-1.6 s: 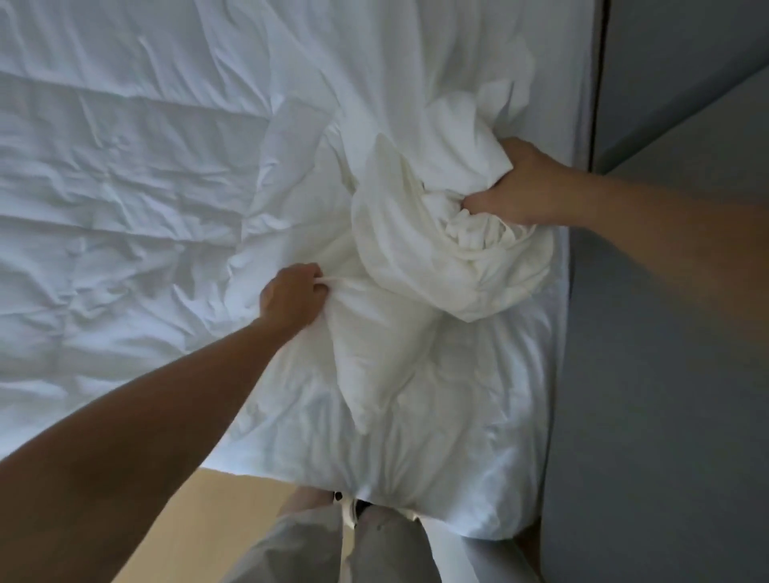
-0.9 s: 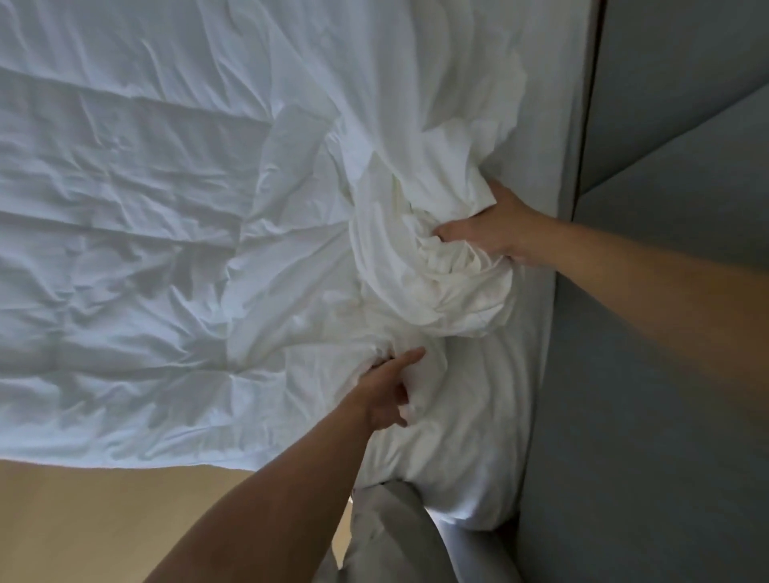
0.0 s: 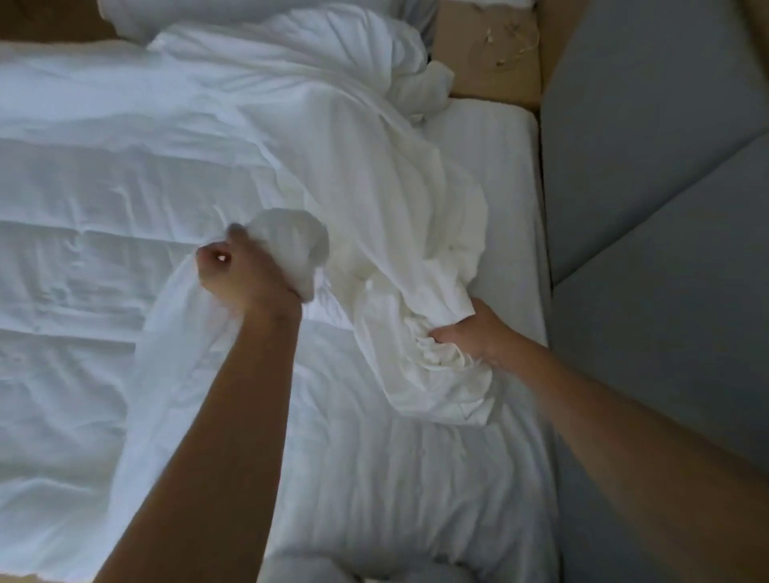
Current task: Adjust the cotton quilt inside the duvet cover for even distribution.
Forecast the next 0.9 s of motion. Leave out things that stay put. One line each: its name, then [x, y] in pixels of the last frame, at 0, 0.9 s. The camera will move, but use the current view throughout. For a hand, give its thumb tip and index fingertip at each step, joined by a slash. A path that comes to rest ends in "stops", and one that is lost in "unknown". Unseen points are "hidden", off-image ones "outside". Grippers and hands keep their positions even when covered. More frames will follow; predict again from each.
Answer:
white cotton quilt: [132, 313] [129, 266]
white duvet cover: [373, 198] [333, 190]
left hand: [239, 235]/[239, 252] [370, 309]/[375, 302]
right hand: [430, 335]/[438, 303] [386, 340]/[400, 325]

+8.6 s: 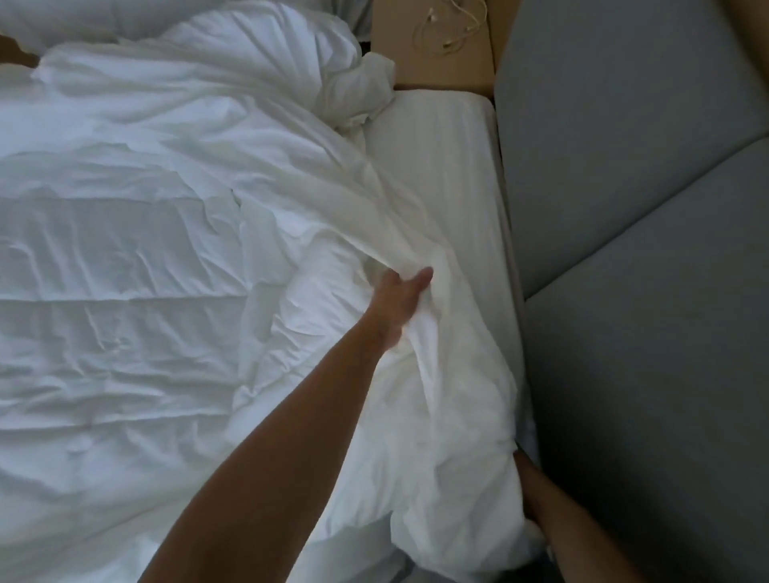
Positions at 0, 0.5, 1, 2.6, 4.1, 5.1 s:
white duvet cover: hidden hidden [293, 337] [129, 347] [82, 440] [61, 492]

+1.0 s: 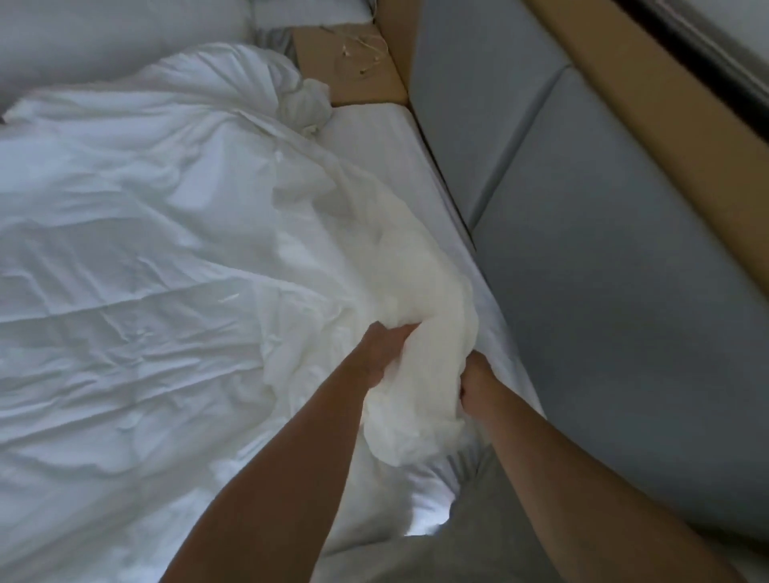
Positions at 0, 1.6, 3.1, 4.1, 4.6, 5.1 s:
white cotton quilt: [144, 337] outside stops
white duvet cover: [330, 240] [212, 266] [249, 260] [261, 267] [259, 257] [263, 252]
left hand: [426, 324]/[413, 339] outside [371, 336]/[340, 340] [402, 294]/[402, 294] [390, 293]/[402, 289] [400, 280]/[413, 261]
right hand: [454, 349]/[440, 352] [499, 300]/[490, 311] [486, 259]/[477, 271] [444, 288]/[444, 255] [454, 249]/[466, 291] [406, 284]/[396, 287]

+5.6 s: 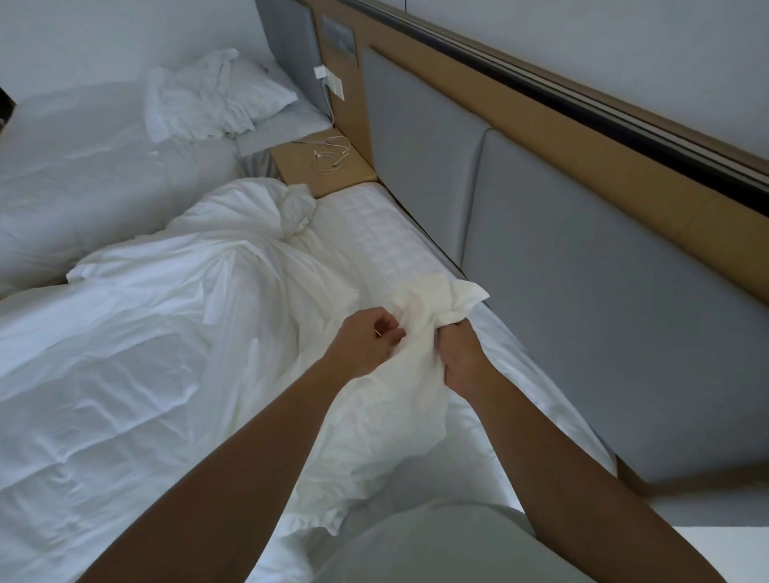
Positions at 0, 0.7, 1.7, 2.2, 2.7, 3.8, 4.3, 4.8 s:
white duvet cover: [300, 325] [298, 324] [293, 321] [278, 325] [280, 303] [257, 312] [237, 367] [252, 394]
left hand: [400, 331]/[393, 337] [426, 333]/[406, 316] [361, 326]/[360, 331] [354, 358]/[335, 352] [323, 336]/[322, 324] [313, 307]/[324, 309] [310, 461]/[284, 399] [309, 523]/[310, 481]
right hand: [427, 320]/[409, 317] [438, 307]/[423, 316] [386, 340]/[398, 325] [388, 324]/[390, 334] [383, 325]/[378, 323] [314, 394]/[335, 375] [337, 361]/[355, 360] [384, 396]/[375, 388]

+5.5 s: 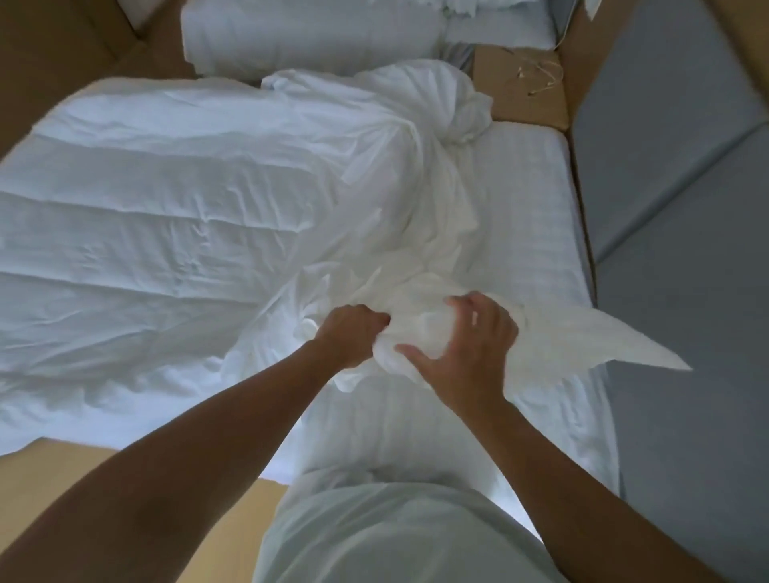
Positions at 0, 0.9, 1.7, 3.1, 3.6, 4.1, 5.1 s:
white duvet cover: [396, 240] [339, 254] [313, 243] [279, 221] [290, 219] [283, 219] [274, 213]
left hand: [371, 335]/[375, 329] [309, 319]/[314, 310] [263, 309]/[250, 321] [262, 281]/[273, 271] [246, 259]/[233, 256] [182, 245]/[165, 247] [252, 244]/[223, 240]
right hand: [402, 341]/[455, 297] [415, 363]/[407, 314] [339, 327]/[341, 311] [322, 307]/[377, 293] [352, 304]/[363, 289] [329, 295]/[362, 258] [328, 297]/[355, 241]

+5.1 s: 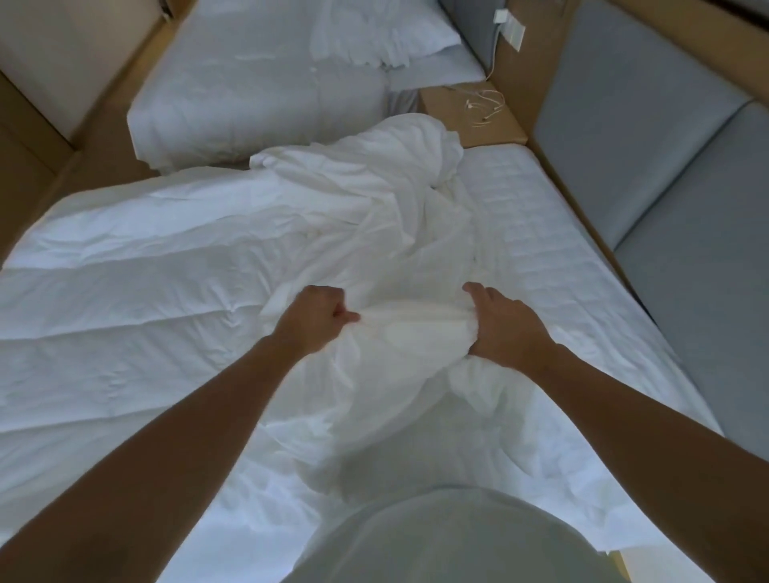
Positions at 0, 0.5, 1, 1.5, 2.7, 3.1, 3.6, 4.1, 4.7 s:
white duvet cover: [379, 282] [378, 272] [397, 259] [391, 257] [402, 248] [396, 263] [394, 270] [377, 277] [376, 289]
left hand: [362, 319]/[340, 323] [419, 329]/[409, 321] [397, 291]/[399, 289] [374, 290]/[356, 295] [414, 277]/[416, 275] [399, 283]/[366, 292] [363, 287]/[332, 293] [393, 339]/[382, 317] [367, 419]/[335, 397]
right hand: [453, 350]/[463, 288] [456, 327]/[468, 304] [467, 367]/[511, 303] [483, 292]/[487, 275] [505, 329]/[522, 305] [509, 322]/[520, 282] [497, 325]/[518, 294] [518, 317]/[513, 263] [459, 326]/[462, 333]

